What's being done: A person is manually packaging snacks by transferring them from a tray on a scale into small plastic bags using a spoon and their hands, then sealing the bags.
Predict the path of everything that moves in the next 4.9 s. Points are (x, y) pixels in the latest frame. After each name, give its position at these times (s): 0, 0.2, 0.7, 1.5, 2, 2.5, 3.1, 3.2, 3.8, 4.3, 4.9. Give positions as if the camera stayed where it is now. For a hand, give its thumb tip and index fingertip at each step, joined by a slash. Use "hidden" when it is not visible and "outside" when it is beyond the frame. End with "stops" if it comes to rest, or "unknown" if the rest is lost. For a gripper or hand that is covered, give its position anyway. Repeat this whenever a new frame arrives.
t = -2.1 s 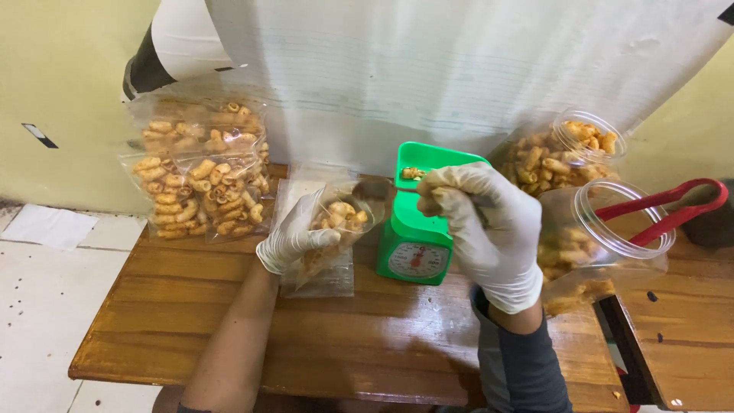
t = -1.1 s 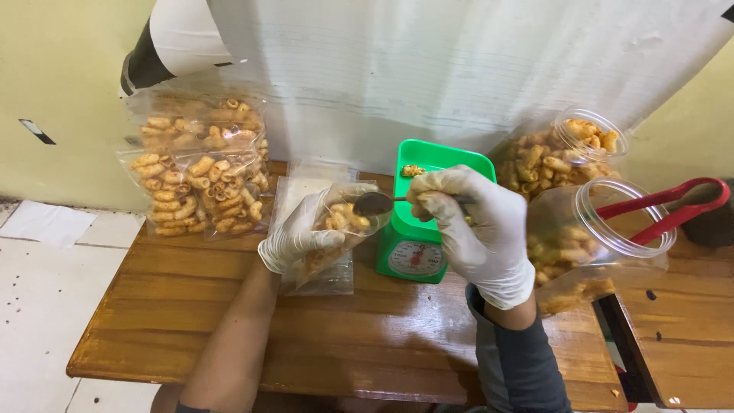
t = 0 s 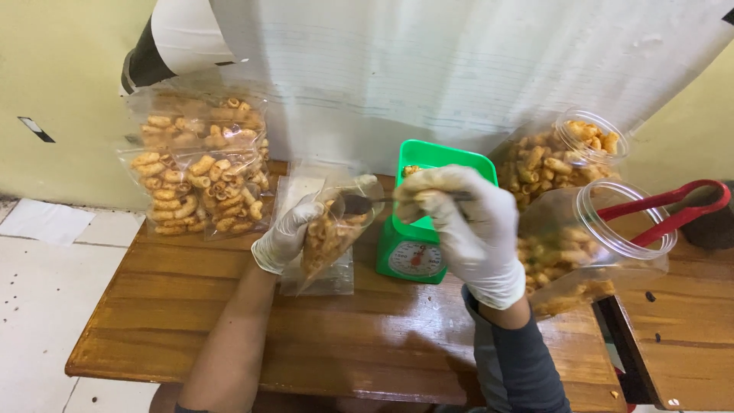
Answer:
metal spoon: (388, 201) (379, 202) (488, 155) (440, 193) (445, 195) (450, 179) (409, 192) (418, 203) (401, 211) (477, 170) (457, 199)
small clear plastic bag of snacks: (334, 233) (332, 232) (331, 232) (335, 239) (336, 238) (334, 238) (327, 238) (326, 239) (325, 239) (331, 241) (326, 214)
left hand: (340, 209)/(373, 182) (347, 227)/(384, 192) (333, 214)/(370, 191) (337, 226)/(369, 193) (340, 227)/(371, 197) (340, 226)/(373, 193) (332, 220)/(368, 200) (331, 218)/(369, 199) (324, 221)/(370, 202) (323, 250)/(355, 215) (327, 203)/(336, 184)
right hand: (419, 193)/(407, 186) (407, 198)/(397, 191) (556, 135)/(550, 137) (463, 149)/(461, 158) (471, 148)/(463, 157) (498, 134)/(489, 138) (442, 195)/(435, 184) (455, 193)/(448, 181) (449, 190)/(434, 182) (535, 144)/(526, 144) (478, 194)/(481, 185)

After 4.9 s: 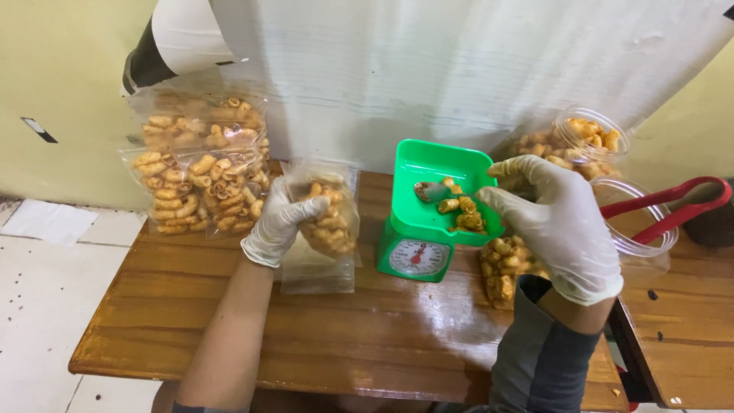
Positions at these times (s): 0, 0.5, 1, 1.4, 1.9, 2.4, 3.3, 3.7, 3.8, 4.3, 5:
metal spoon: (459, 197) (439, 188) stops
small clear plastic bag of snacks: (328, 212) (326, 209) (425, 221) (433, 227) (419, 234) (415, 236) (414, 247) (424, 237) (417, 231) (400, 245) (400, 242)
left hand: (329, 201)/(339, 183) (330, 190)/(334, 179) (449, 188)/(452, 177) (449, 208)/(454, 178) (433, 199)/(441, 189) (431, 206)/(437, 183) (430, 215)/(431, 219) (420, 200)/(422, 182) (418, 193)/(419, 184) (414, 215)/(409, 214) (401, 224)/(404, 219)
right hand: (480, 192)/(483, 183) (489, 212)/(504, 199) (466, 206)/(474, 179) (483, 193)/(477, 180) (464, 205)/(458, 191) (457, 204)/(452, 196) (455, 213)/(455, 215) (472, 200)/(462, 198) (466, 204)/(458, 196) (430, 226)/(433, 222) (437, 232)/(437, 233)

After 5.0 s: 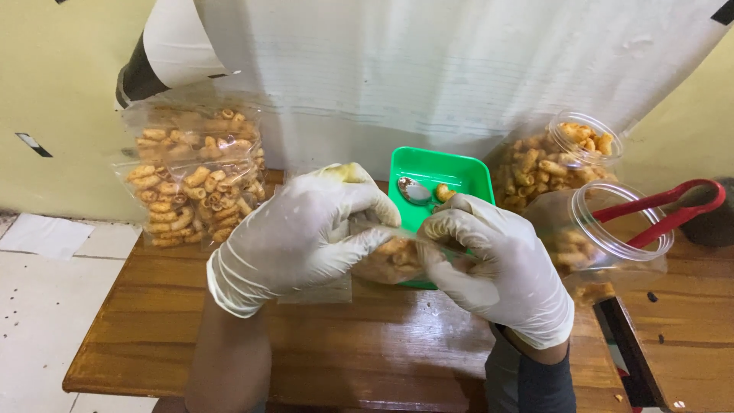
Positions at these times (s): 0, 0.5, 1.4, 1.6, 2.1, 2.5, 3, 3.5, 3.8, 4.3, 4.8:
small clear plastic bag of snacks: (391, 254) (387, 255) (394, 250) (399, 253) (391, 263) (397, 263) (399, 252) (394, 242) (393, 250) (393, 248) (379, 244)
left hand: (392, 235)/(394, 230) (382, 223)/(384, 227) (384, 210)/(391, 217) (396, 213)/(396, 214) (402, 230)/(400, 221) (402, 232)/(405, 226) (394, 217)/(401, 212) (404, 205)/(403, 207) (406, 220)/(405, 212) (410, 223)/(410, 223) (400, 204)/(400, 197)
right hand: (429, 242)/(428, 243) (411, 240)/(413, 241) (414, 235)/(425, 236) (425, 227)/(423, 233) (418, 232)/(420, 235) (421, 231)/(420, 236) (426, 229)/(435, 242) (440, 223)/(445, 230) (437, 225)/(443, 238) (433, 228)/(432, 236) (437, 234)/(448, 221)

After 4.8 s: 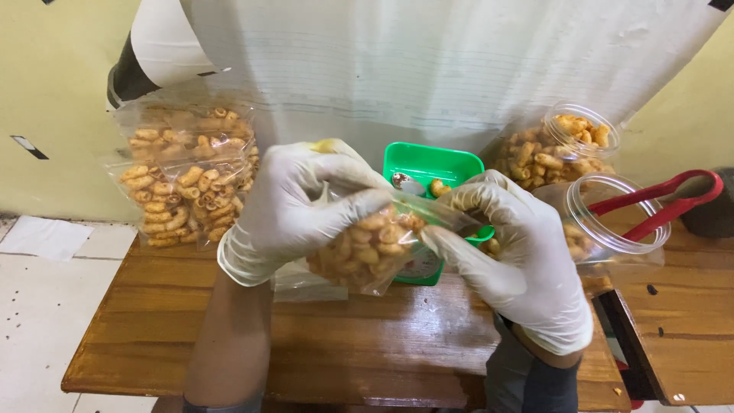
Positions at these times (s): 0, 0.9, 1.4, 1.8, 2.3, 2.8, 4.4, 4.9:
small clear plastic bag of snacks: (369, 241) (380, 199) (31, 92) (75, 193) (138, 229) (143, 229) stops
red tongs: (650, 205) (650, 205) (650, 205) (650, 205) (650, 205) (650, 205) (650, 205) (631, 193)
left hand: (390, 200)/(390, 193) (416, 255)/(307, 81) (69, 82)/outside (106, 182)/outside (171, 241)/(28, 210) (194, 262)/(75, 218) (367, 252)/(352, 176) (402, 275)/(397, 212)
right hand: (428, 230)/(439, 217) (459, 205)/(461, 202) (450, 222)/(465, 167) (459, 237)/(458, 200) (444, 239)/(441, 209) (434, 242)/(429, 211) (659, 241)/(667, 180) (615, 241)/(635, 190)

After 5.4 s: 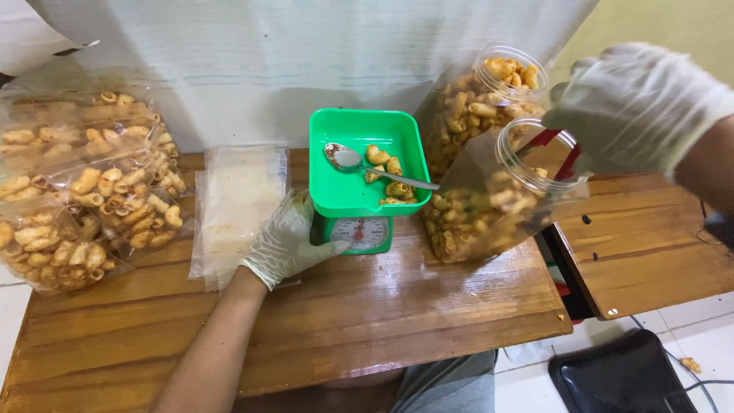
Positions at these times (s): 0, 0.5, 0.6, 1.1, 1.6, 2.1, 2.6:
left hand: (348, 243)/(335, 194) (349, 244)/(335, 194) (349, 245)/(334, 195) (348, 244)/(333, 198) (347, 244)/(332, 195) (349, 248)/(337, 189) (373, 199)/(370, 182)
right hand: (565, 169)/(572, 130) (560, 168)/(550, 142) (561, 180)/(566, 141) (546, 175)/(577, 147) (545, 170)/(573, 156) (562, 167)/(574, 148) (544, 170)/(577, 152)

